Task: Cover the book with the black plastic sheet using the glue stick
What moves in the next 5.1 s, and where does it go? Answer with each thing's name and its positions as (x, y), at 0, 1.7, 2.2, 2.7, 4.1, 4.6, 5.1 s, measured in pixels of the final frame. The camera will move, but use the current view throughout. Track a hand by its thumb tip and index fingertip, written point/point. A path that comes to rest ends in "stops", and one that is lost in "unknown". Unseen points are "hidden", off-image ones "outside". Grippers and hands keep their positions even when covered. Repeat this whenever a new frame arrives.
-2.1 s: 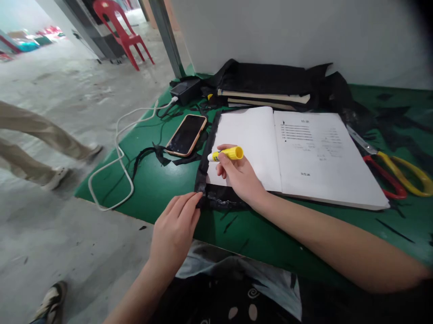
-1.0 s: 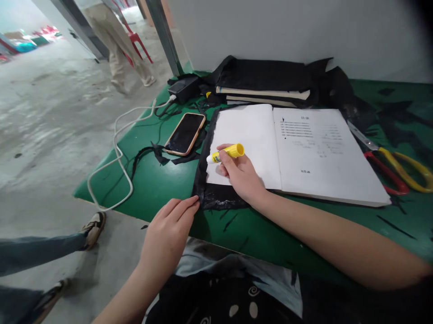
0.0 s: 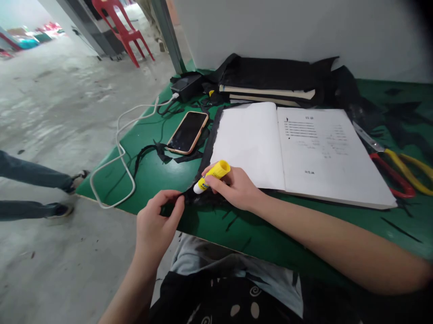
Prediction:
yellow glue stick: (212, 176) (210, 201) (227, 174) (230, 167) (213, 172) stops
black plastic sheet: (208, 196) (200, 189) (210, 194) (213, 195) stops
left hand: (182, 199)/(180, 195) (183, 199)/(182, 197) (195, 207)/(200, 202) (192, 209)/(200, 202) (200, 221)/(202, 197) (200, 231)/(202, 200) (216, 239)/(209, 196)
right hand: (207, 177)/(205, 181) (203, 200)/(221, 201) (222, 160)/(221, 176) (227, 152)/(225, 168) (215, 180)/(202, 177) stops

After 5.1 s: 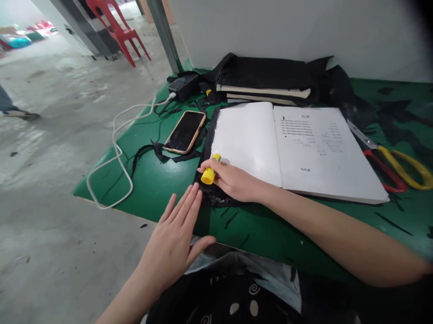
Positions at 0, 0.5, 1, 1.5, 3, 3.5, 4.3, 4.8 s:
yellow glue stick: (212, 169) (215, 164) (209, 176) (195, 187) (195, 183) (198, 186) (272, 157) (265, 189)
black plastic sheet: (214, 195) (214, 195) (207, 198) (199, 168) (200, 164) (200, 165) (214, 193) (217, 193)
left hand: (215, 236)/(207, 194) (202, 236)/(196, 198) (190, 229)/(192, 205) (186, 224)/(189, 207) (186, 221)/(192, 208) (185, 221)/(192, 209) (180, 210)/(185, 203) (181, 197)/(189, 181)
right hand: (213, 176)/(201, 172) (213, 175)/(204, 168) (199, 175)/(209, 181) (185, 194)/(201, 192) (182, 191)/(198, 192) (182, 193)/(202, 194) (255, 166)/(245, 145) (262, 196)/(249, 197)

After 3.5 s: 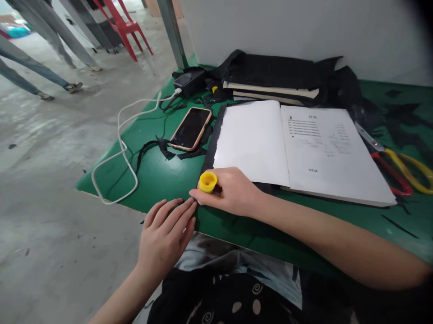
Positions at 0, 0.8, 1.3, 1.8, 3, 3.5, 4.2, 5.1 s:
yellow glue stick: (208, 184) (306, 155) (282, 189) (280, 187) (280, 187) (287, 184) (425, 122) (413, 126)
paperback book: (294, 150) (294, 150) (294, 150) (294, 150) (294, 150) (294, 150) (297, 148) (281, 148)
black plastic sheet: (208, 162) (221, 192) (224, 191) (224, 190) (223, 192) (224, 191) (237, 186) hidden
left hand: (191, 219)/(199, 207) (187, 208)/(192, 200) (189, 194)/(196, 178) (195, 191)/(200, 178) (190, 188)/(212, 181) (192, 190)/(211, 185) (199, 181)/(214, 171) unknown
right hand: (193, 190)/(211, 192) (271, 165)/(261, 143) (270, 195)/(258, 197) (263, 197)/(251, 197) (260, 200)/(255, 198) (260, 219)/(261, 196) (374, 131)/(376, 130) (377, 130)/(374, 132)

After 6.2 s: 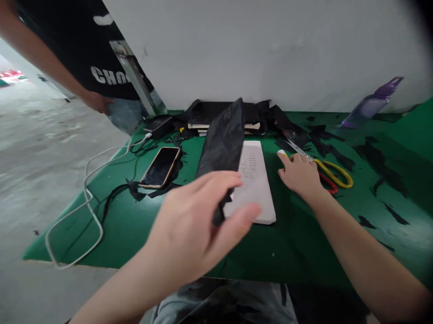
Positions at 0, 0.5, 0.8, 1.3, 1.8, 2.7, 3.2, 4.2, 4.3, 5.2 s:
yellow glue stick: (283, 157) (291, 161) stops
black plastic sheet: (222, 148) (232, 183) (233, 184) (236, 186) (235, 184) (233, 181) stops
left hand: (253, 207)/(244, 188) (309, 242)/(292, 214) (241, 211)/(247, 199) (211, 189)/(209, 173) (222, 199)/(218, 177) (260, 214)/(260, 189) (260, 215)/(260, 189) unknown
right hand: (282, 166)/(282, 152) (258, 175)/(269, 191) (262, 192)/(269, 198) (264, 181)/(264, 184) (262, 186)/(269, 184) unknown

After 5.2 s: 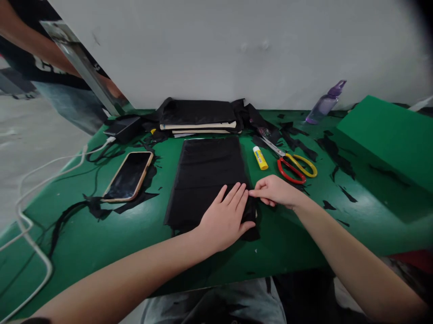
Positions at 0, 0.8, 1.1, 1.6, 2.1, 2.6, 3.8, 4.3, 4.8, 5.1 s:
black plastic sheet: (211, 184) (210, 184) (210, 184) (211, 183) (211, 180) (210, 176) (211, 177) (213, 176) (214, 175) (212, 172)
left hand: (257, 224)/(250, 192) (243, 210)/(243, 191) (243, 211)/(244, 192) (244, 213)/(242, 193) (241, 205)/(242, 187) (228, 186)/(233, 189) (233, 201)/(243, 188) (237, 207)/(247, 186) (239, 209)/(250, 195) (240, 209)/(250, 194)
right hand: (248, 194)/(258, 199) (249, 205)/(263, 217) (248, 203)/(262, 215) (255, 209)/(273, 214) (262, 192)/(254, 193) (248, 191)/(246, 179) (244, 173)/(249, 180) (250, 165)/(252, 167) unknown

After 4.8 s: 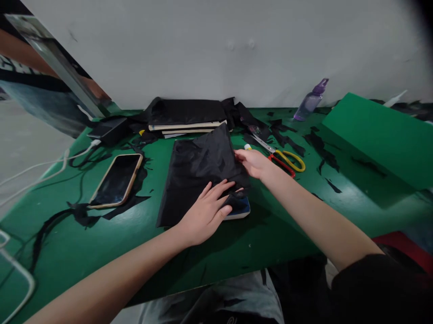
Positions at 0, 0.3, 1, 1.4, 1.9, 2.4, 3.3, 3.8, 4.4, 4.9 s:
left hand: (231, 206)/(242, 192) (232, 206)/(241, 191) (232, 206)/(240, 190) (232, 207)/(242, 191) (232, 208)/(242, 193) (232, 209)/(242, 194) (246, 232)/(253, 205) (248, 236)/(254, 207) (250, 244)/(257, 210) (251, 244)/(256, 211)

